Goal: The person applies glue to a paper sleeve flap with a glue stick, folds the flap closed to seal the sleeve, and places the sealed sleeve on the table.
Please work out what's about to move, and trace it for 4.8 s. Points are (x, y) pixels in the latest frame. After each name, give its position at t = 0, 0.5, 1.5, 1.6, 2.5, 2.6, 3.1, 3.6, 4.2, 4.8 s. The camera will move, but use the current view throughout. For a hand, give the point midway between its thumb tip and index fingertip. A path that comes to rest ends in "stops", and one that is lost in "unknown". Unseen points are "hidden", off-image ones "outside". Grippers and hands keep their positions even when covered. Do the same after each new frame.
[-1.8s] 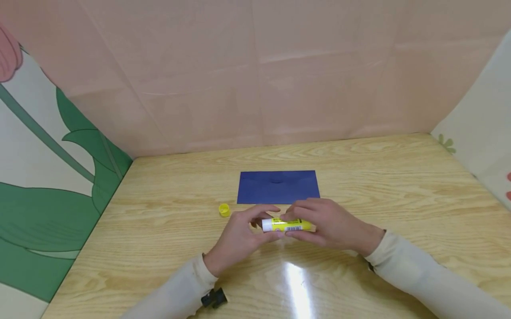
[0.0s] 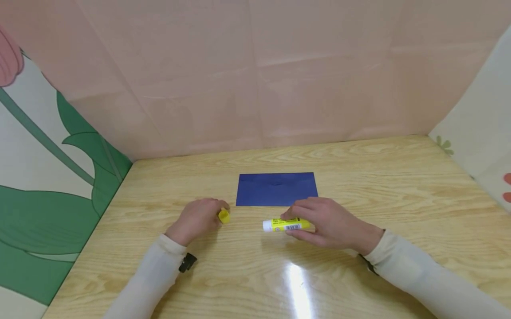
yellow glue stick cap: (224, 215) (228, 219) (243, 213) (246, 214) (258, 227) (258, 227) (260, 228) (261, 222) stops
left hand: (232, 217) (237, 221) (254, 216) (257, 218) (271, 231) (271, 231) (272, 232) (276, 226) stops

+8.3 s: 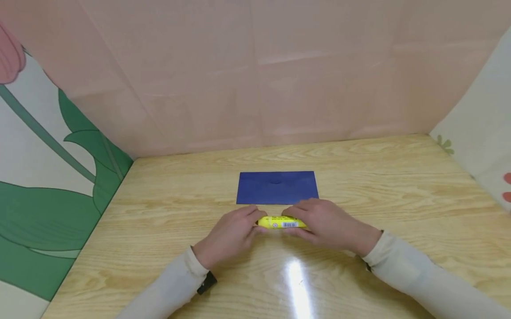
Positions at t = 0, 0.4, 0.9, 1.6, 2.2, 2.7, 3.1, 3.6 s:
yellow glue stick: (284, 222) (283, 217) (290, 210) (314, 189) stops
yellow glue stick cap: (263, 222) (262, 215) (272, 211) (305, 183) (310, 177) stops
blue paper sleeve: (277, 188) (277, 188) (277, 188) (268, 193) stops
left hand: (277, 225) (276, 219) (266, 217) (256, 226) (256, 225) (257, 224) stops
right hand: (293, 224) (293, 219) (299, 214) (319, 191) (324, 199) (323, 200) (322, 199) (324, 195)

